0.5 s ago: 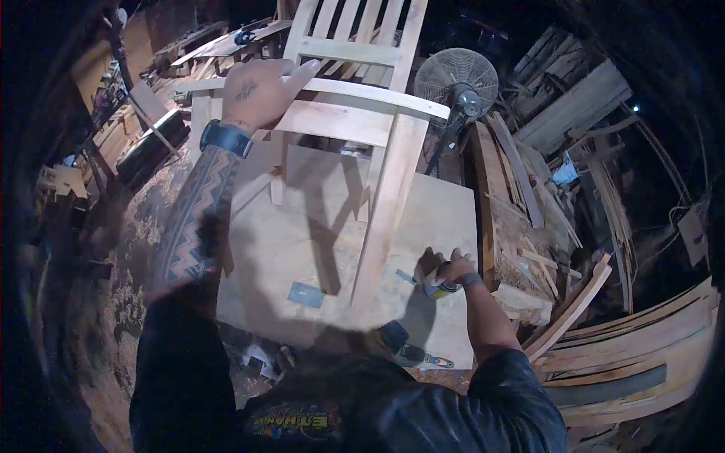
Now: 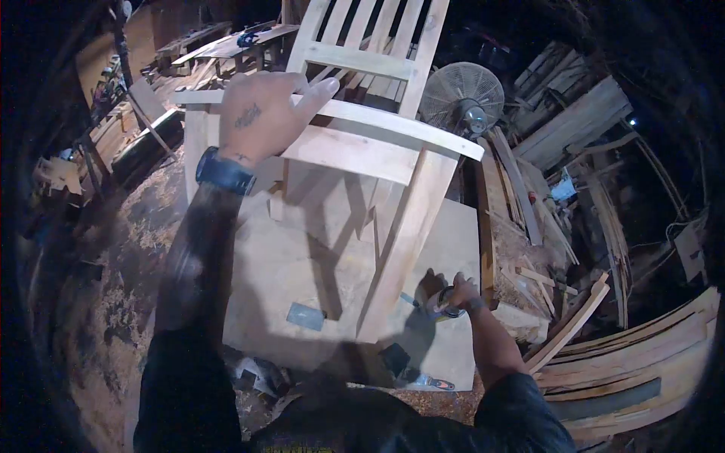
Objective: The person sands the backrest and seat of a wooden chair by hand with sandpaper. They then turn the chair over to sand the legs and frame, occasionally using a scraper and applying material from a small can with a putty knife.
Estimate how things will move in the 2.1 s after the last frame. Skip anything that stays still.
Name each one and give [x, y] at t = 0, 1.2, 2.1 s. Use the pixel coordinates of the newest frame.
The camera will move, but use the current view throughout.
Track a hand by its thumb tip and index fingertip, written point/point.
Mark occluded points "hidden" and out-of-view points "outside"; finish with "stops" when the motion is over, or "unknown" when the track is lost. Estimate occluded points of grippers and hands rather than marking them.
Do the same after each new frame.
unfinished wooden chair: [340, 149] [363, 174] [343, 175]
left hand: [331, 89]/[301, 93] [336, 98]/[322, 97] [330, 75]/[294, 78]

